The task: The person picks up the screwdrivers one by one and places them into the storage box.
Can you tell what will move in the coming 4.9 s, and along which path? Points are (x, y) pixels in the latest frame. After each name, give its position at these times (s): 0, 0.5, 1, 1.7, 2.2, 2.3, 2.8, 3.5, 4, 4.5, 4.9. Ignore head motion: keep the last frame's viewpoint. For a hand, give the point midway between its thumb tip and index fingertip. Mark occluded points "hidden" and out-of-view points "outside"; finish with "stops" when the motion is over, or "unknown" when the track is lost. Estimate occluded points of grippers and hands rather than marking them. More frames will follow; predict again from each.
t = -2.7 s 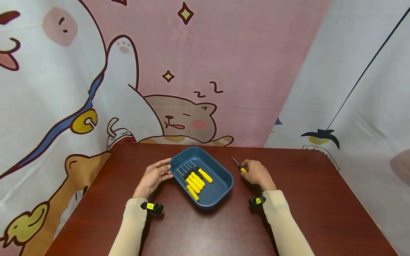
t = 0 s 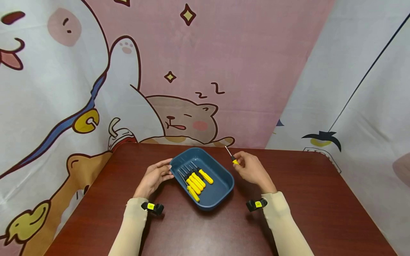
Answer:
yellow-handled screwdriver: (235, 162) (229, 160) (226, 158) (222, 156) (216, 157) (215, 158) (211, 159) (207, 161) (203, 164) hidden hidden
right hand: (238, 163) (232, 160) (229, 159) (224, 156) (219, 158) (217, 158) (214, 159) (211, 162) (208, 165) stops

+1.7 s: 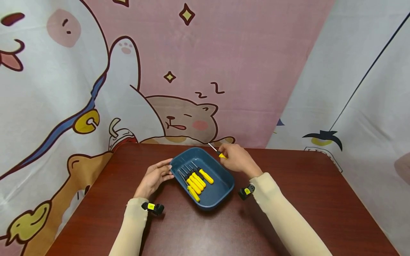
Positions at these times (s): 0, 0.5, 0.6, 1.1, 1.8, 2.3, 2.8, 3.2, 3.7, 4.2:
yellow-handled screwdriver: (222, 156) (216, 157) (215, 158) (211, 159) (207, 161) (203, 164) hidden hidden hidden hidden
right hand: (224, 156) (219, 157) (217, 158) (214, 159) (211, 162) (208, 165) (206, 166) stops

